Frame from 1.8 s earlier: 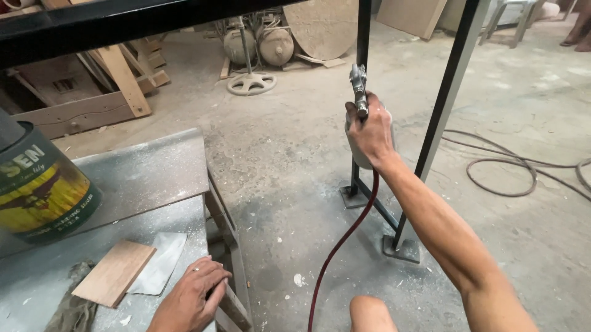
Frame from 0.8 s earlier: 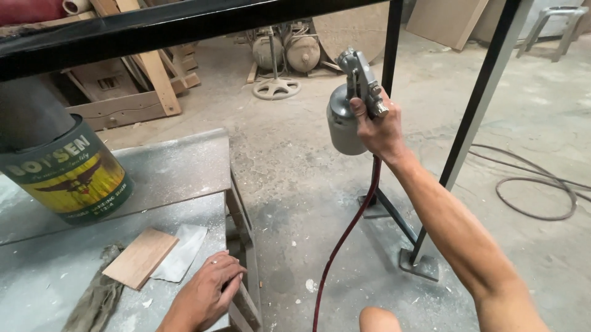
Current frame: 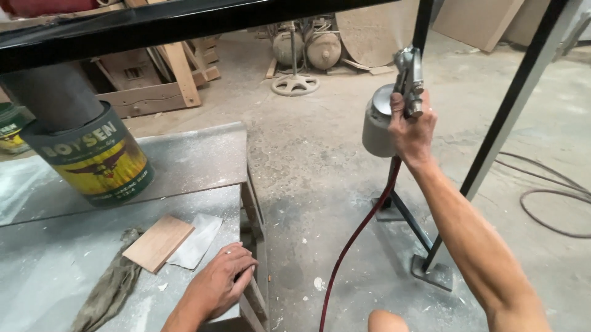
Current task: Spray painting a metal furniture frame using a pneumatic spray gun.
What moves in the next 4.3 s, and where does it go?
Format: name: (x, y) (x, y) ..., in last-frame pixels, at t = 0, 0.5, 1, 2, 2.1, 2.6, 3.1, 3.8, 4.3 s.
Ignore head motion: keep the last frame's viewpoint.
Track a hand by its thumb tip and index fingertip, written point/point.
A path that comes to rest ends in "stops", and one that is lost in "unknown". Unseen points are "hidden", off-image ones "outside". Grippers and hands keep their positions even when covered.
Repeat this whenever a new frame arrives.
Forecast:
metal spray gun with paint cup: (397, 101) (317, 114) (306, 111) (218, 120) (232, 120) (254, 128) (218, 118) (242, 137) (276, 158)
red air hose: (353, 238) (316, 245) (289, 244) (257, 260) (257, 258) (270, 269) (255, 241) (263, 266) (286, 272)
left hand: (255, 268)/(256, 269) (255, 268)/(259, 268) (254, 269)/(258, 272) (256, 273)/(247, 284) (256, 272)/(249, 283) (258, 271)/(251, 280) (257, 268)/(255, 277) (257, 270)/(258, 267) (259, 269)/(262, 266)
right hand: (392, 93)/(399, 92) (311, 112)/(321, 105) (295, 104)/(304, 96) (208, 119)/(221, 114) (218, 117)/(231, 115) (243, 123)/(260, 119) (208, 111)/(223, 119) (232, 131)/(243, 149) (298, 157)/(278, 139)

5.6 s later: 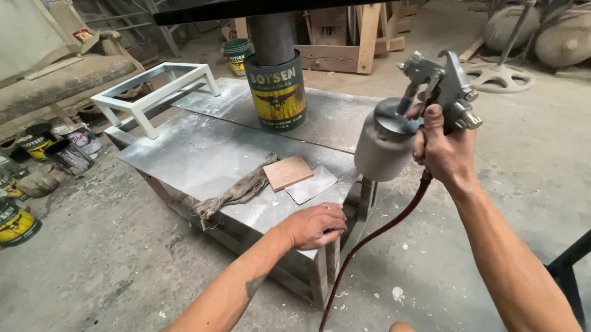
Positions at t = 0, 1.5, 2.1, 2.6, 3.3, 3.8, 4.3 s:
metal spray gun with paint cup: (414, 115) (360, 187) (242, 145) (184, 137) (225, 157) (369, 237) outside
red air hose: (369, 238) (288, 274) (225, 286) (212, 314) (199, 320) outside outside
left hand: (342, 232)/(340, 233) (345, 231)/(345, 238) (269, 190)/(290, 174) (218, 189)/(242, 177) (275, 213)/(307, 213) (337, 251)/(374, 262) (314, 264)/(325, 246)
right hand: (432, 95)/(407, 110) (356, 196)/(362, 188) (237, 172)/(242, 143) (183, 168)/(177, 139) (215, 186)/(216, 150) (339, 232)/(368, 217) outside

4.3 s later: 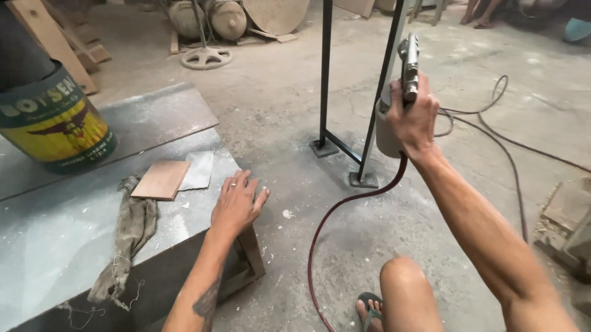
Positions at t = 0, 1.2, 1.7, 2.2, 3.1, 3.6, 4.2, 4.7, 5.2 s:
metal spray gun with paint cup: (399, 100) (425, 118) (404, 170) (393, 200) (402, 198) (407, 202) (410, 203) (440, 165) (426, 185)
red air hose: (332, 208) (358, 222) (345, 238) (335, 255) (339, 248) (345, 247) (349, 251) (383, 218) (406, 241)
left hand: (266, 192)/(256, 184) (261, 194)/(255, 185) (259, 194)/(254, 184) (260, 195)/(255, 184) (253, 200)/(252, 187) (248, 199)/(250, 187) (247, 202)/(248, 190) stops
right hand: (389, 81)/(398, 79) (428, 94)/(422, 115) (399, 154)/(406, 160) (387, 184)/(391, 190) (409, 184)/(403, 194) (414, 187)/(407, 199) (412, 185)/(409, 201) (456, 165)/(440, 164) (430, 170)/(424, 185)

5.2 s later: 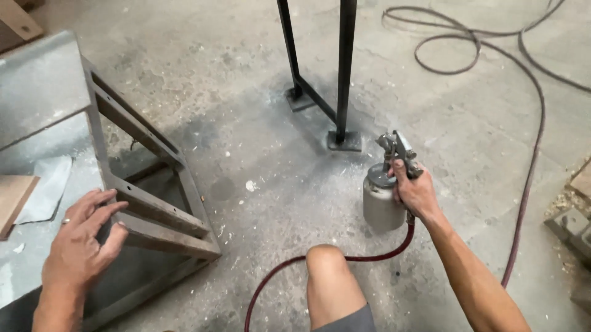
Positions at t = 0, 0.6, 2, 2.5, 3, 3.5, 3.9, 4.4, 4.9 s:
metal spray gun with paint cup: (390, 180) (448, 73) outside outside (458, 24) (409, 118) (387, 162) (369, 197) (367, 199)
red air hose: (349, 258) (344, 228) (391, 206) (361, 186) (357, 213) (323, 225) (300, 260) (290, 279) (269, 284)
left hand: (121, 227)/(123, 207) (125, 221)/(131, 205) (129, 217)/(133, 201) (128, 215)/(133, 199) (128, 216)/(131, 200) (122, 225)/(126, 205) (118, 228)/(122, 209) (117, 228)/(122, 210) (136, 216)/(132, 200)
right hand: (396, 160)/(389, 177) (484, 70)/(453, 69) outside outside outside (447, 84)/(419, 102) (408, 130)/(395, 145) (378, 161)/(372, 177) (374, 179)/(379, 174)

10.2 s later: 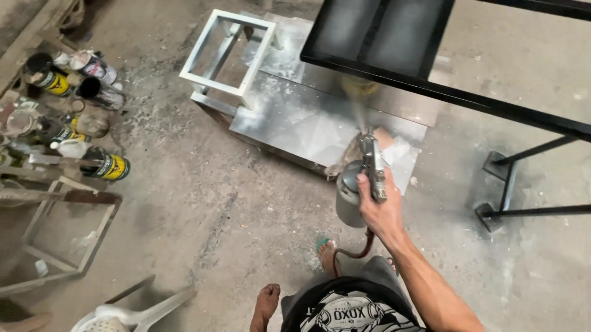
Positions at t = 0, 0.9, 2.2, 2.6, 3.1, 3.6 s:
metal spray gun with paint cup: (362, 180) (303, 160) (298, 42) outside (374, 30) (285, 138)
red air hose: (353, 256) (316, 213) (317, 184) (318, 144) (337, 160) (261, 178)
left hand: (279, 283)/(277, 293) (265, 250)/(267, 254) (280, 191)/(288, 196) (285, 160)/(297, 164) (297, 163)/(303, 168) (258, 165)/(252, 170)
right hand: (359, 178)/(365, 175) (300, 156)/(303, 156) (308, 17)/(306, 46) outside outside/(384, 27) (293, 134)/(288, 146)

